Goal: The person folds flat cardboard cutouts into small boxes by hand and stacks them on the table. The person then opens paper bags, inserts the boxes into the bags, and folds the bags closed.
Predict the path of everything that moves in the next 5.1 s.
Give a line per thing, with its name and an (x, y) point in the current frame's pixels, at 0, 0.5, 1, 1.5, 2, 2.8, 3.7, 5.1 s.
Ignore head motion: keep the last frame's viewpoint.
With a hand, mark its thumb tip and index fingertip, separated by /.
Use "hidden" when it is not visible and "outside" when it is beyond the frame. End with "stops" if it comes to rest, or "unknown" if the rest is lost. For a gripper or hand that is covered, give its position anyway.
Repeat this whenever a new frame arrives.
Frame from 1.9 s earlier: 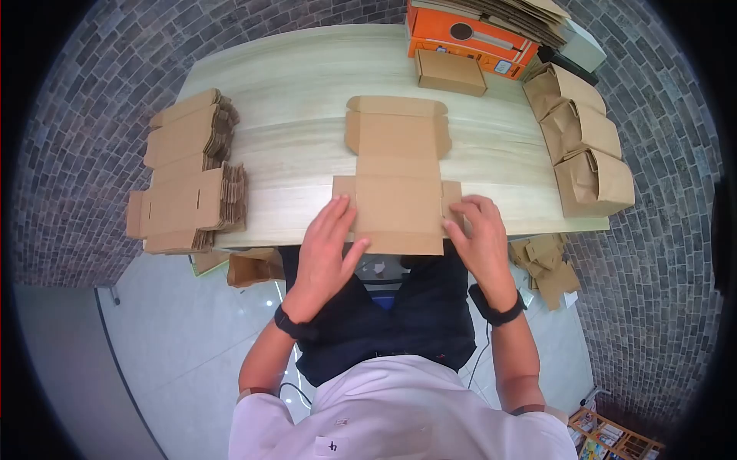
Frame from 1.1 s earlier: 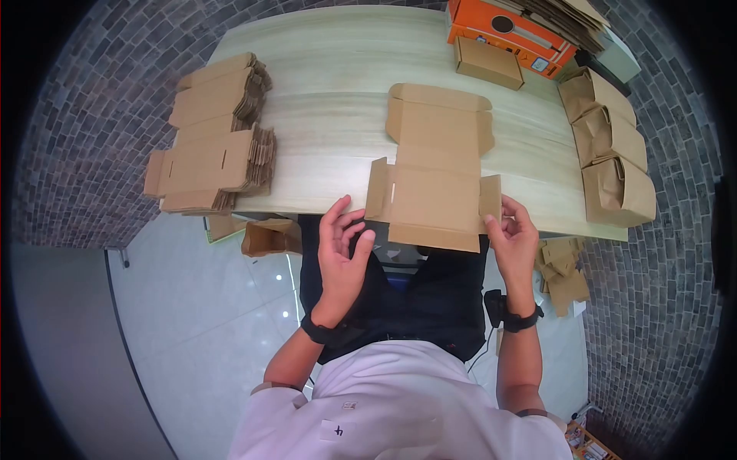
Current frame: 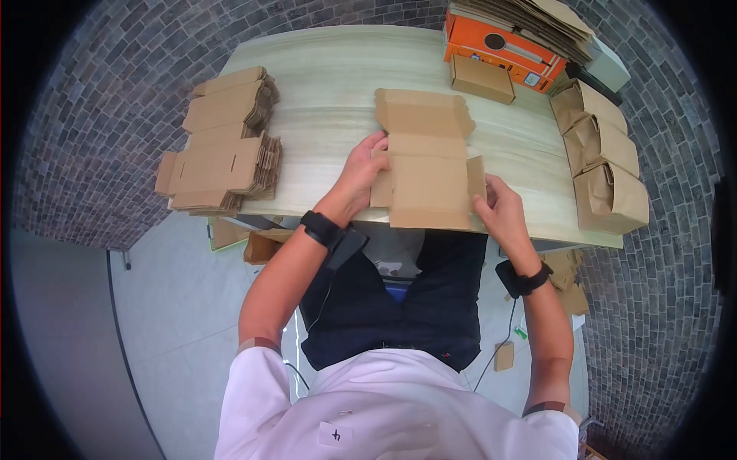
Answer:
brown cardboard box cutout: (427, 164) (436, 181) (437, 187) (437, 191) (435, 194) (428, 170) (427, 151) (428, 153)
left hand: (392, 166)/(394, 131) (395, 165)/(406, 139) (398, 176)/(404, 147) (414, 180)/(407, 153) (420, 194)/(414, 156) (412, 178)/(398, 143) (400, 125)/(399, 133) (409, 143)/(402, 126)
right hand: (476, 197)/(479, 178) (478, 197)/(486, 165) (477, 196)/(482, 165) (473, 198)/(474, 170) (477, 196)/(475, 160) (475, 177)/(464, 157) (481, 145)/(470, 133) (471, 150)/(469, 127)

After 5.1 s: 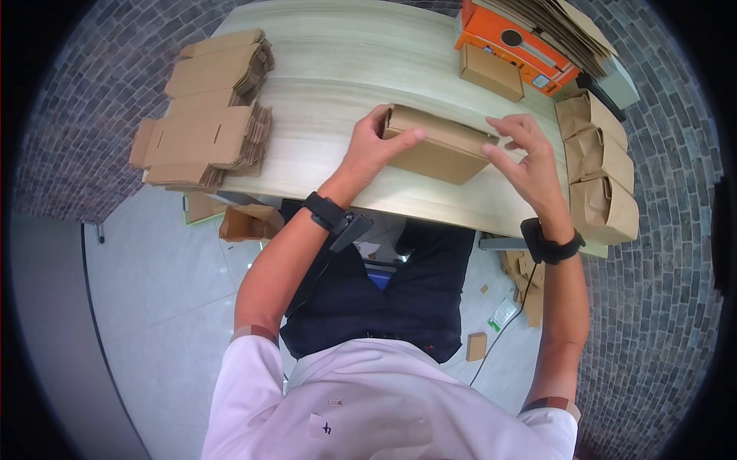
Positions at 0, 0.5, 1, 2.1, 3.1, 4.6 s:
brown cardboard box cutout: (439, 143) (426, 150) (422, 148) (440, 160) (444, 159) (500, 57)
left hand: (421, 130)/(412, 110) (420, 130)/(415, 111) (421, 133)/(415, 117) (409, 165)/(413, 123) (427, 209)/(436, 158) (418, 197)/(418, 176)
right hand: (485, 147)/(486, 122) (403, 108)/(385, 102) (410, 99)/(395, 98) (479, 167)/(481, 152) (475, 177)/(472, 146) (506, 78)/(502, 33)

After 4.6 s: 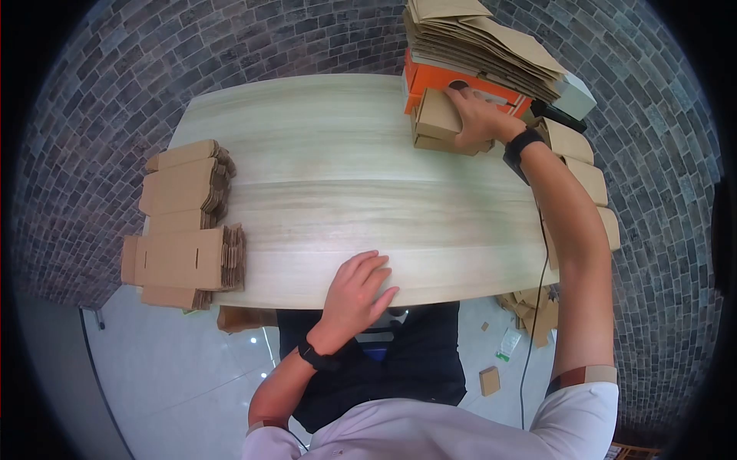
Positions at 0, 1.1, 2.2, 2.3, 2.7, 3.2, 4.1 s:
left hand: (391, 289)/(387, 271) (394, 291)/(385, 279) (394, 289)/(390, 268) (385, 297)/(383, 273) (378, 308)/(371, 285) (382, 305)/(378, 276) (392, 301)/(384, 266)
right hand: (459, 138)/(447, 88) (387, 182)/(361, 148) (197, 299)/(191, 277) (195, 301)/(191, 275) (190, 301)/(188, 272) (178, 298)/(179, 270) (180, 293)/(186, 281)

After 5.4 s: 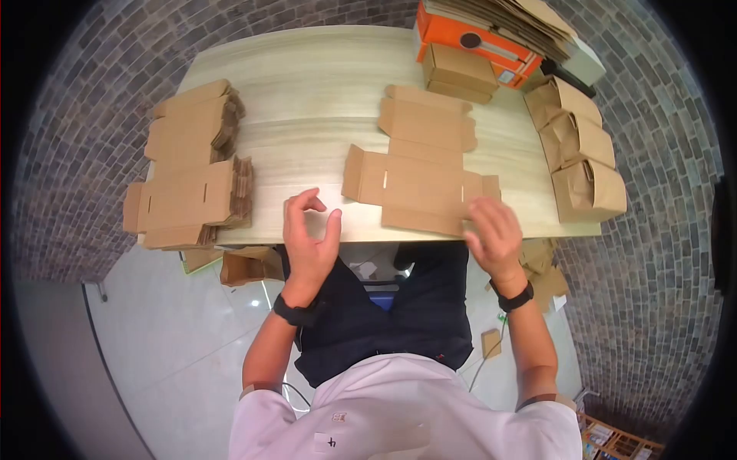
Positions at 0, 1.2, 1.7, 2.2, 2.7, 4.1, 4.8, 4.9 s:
brown cardboard box cutout: (425, 161) (419, 176) (413, 179) (413, 177) (420, 176) (418, 212) (427, 216) (428, 220)
left hand: (334, 212)/(317, 189) (373, 223)/(365, 194) (371, 216)/(358, 176) (366, 206)/(357, 164) (370, 197)/(377, 160) (384, 227)/(360, 184) (413, 271)/(388, 183) (408, 287)/(392, 190)
right hand: (462, 229)/(465, 214) (470, 214)/(474, 194) (469, 218)/(475, 188) (464, 218)/(472, 188) (466, 217)/(471, 188) (464, 216)/(467, 189) (461, 218)/(465, 189) (461, 222)/(467, 186)

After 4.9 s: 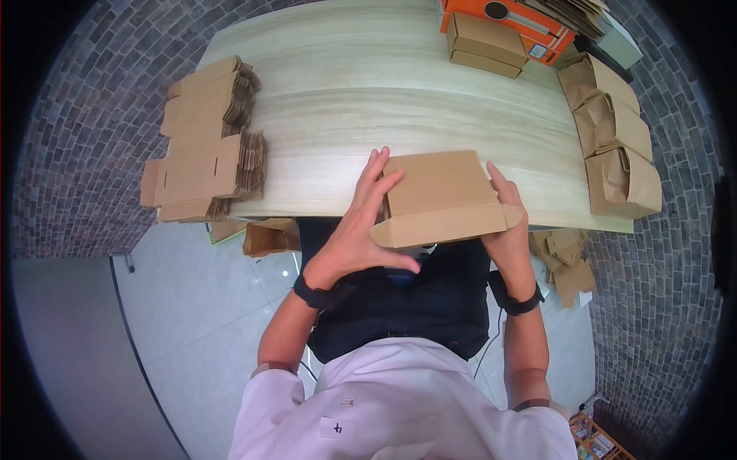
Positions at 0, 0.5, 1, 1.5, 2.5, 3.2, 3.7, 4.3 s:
brown cardboard box cutout: (443, 198) (434, 199) (419, 167) (419, 163) (418, 161) (403, 175) stops
left hand: (418, 269)/(403, 163) (399, 223)/(391, 152) (399, 162)/(388, 149) (394, 146)/(387, 139) (395, 147)/(390, 140) (398, 159)/(392, 142) (400, 154)/(390, 136) (398, 158)/(385, 140)
right hand: (481, 202)/(490, 164) (480, 204)/(478, 154) (482, 169)/(467, 152) (490, 155)/(480, 137) (480, 161)/(476, 139) (363, 148)/(340, 141) (374, 139)/(356, 144) (370, 142)/(330, 122)

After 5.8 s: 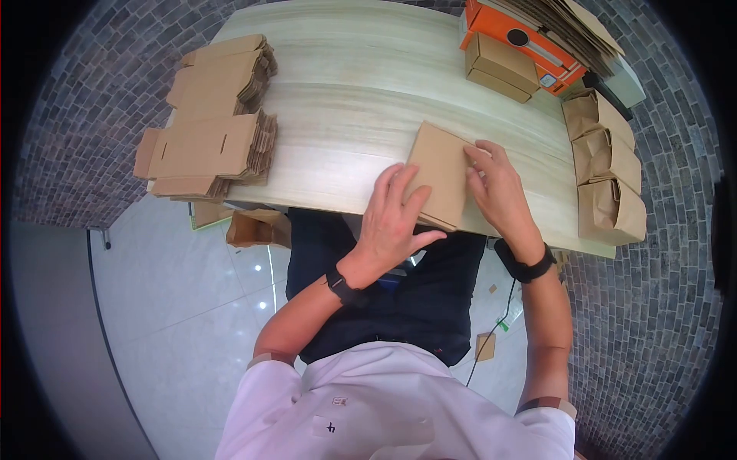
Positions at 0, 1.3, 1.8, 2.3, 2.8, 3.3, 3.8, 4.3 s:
brown cardboard box cutout: (439, 175) (471, 172) (522, 54) (511, 48) (510, 47) (492, 44) stops
left hand: (435, 234)/(426, 189) (439, 210)/(438, 154) (432, 207)/(433, 183) (431, 206)/(430, 185) (432, 206)/(431, 186) (433, 206)/(425, 186) (433, 205)/(426, 187) (426, 200)/(426, 188)
right hand: (467, 173)/(469, 152) (472, 206)/(470, 138) (530, 77)/(523, 30) (521, 70)/(508, 28) (525, 68)/(509, 31) (480, 73)/(478, 41) (211, 206)/(197, 173) (213, 176)/(217, 164)

